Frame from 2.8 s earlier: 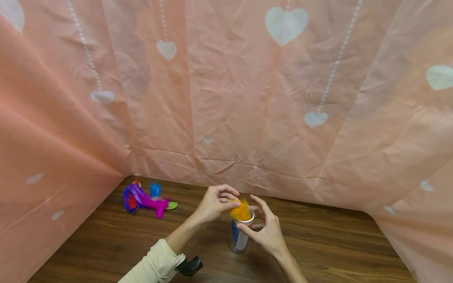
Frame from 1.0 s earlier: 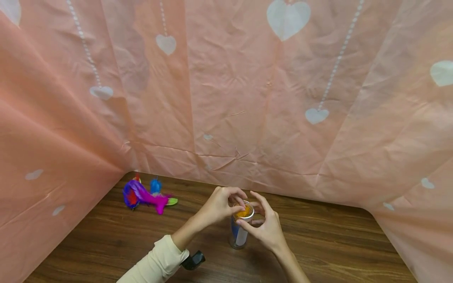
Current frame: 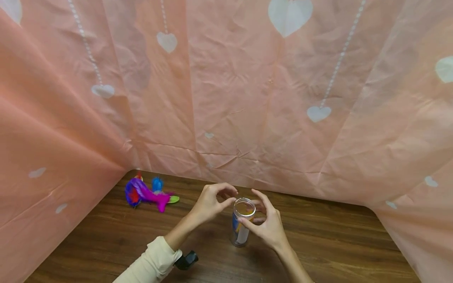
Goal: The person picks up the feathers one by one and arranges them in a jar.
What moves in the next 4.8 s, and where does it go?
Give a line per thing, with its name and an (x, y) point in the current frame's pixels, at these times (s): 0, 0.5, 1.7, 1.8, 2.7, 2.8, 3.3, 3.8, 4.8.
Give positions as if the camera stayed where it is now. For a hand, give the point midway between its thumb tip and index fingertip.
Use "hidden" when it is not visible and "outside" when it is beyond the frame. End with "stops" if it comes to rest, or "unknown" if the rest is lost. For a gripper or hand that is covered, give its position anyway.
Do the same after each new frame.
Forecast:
left hand: (241, 197) (224, 195) (183, 191) (181, 191) (161, 189) (159, 189) (154, 190) (154, 194) (149, 193)

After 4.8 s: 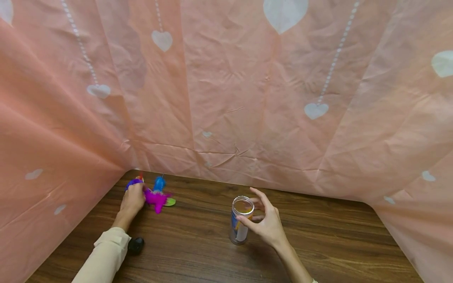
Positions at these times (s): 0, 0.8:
magenta feather: (152, 197) (155, 188)
left hand: (148, 193) (152, 178)

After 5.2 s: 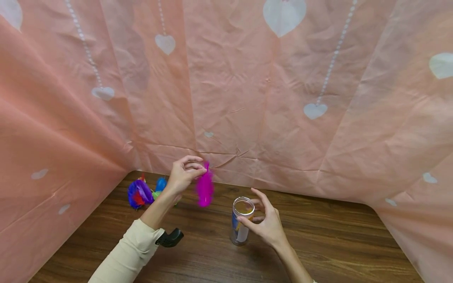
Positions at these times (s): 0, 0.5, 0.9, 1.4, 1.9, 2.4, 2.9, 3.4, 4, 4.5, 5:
magenta feather: (205, 187) (218, 185) (227, 185) (238, 184) (244, 193) (243, 207) (243, 210) (243, 211) (242, 214) stops
left hand: (209, 166) (221, 165) (230, 164) (240, 164) (248, 175) (247, 190) (248, 192) (247, 196) (248, 199) (249, 200) (246, 196)

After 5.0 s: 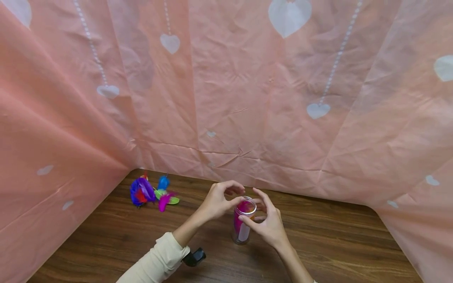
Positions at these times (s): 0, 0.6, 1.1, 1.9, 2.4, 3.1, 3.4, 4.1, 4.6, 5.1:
left hand: (249, 195) (230, 191) (212, 188) (197, 187) (190, 188) (182, 189) (179, 191) stops

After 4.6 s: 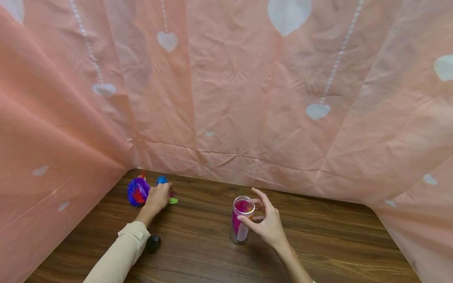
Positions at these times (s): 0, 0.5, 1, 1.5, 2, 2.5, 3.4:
small magenta feather: hidden hidden (168, 205) (171, 202) (168, 198) (168, 196) (172, 190)
left hand: (174, 194) (174, 193) (174, 192) (176, 188) (174, 185) (175, 183) (178, 178)

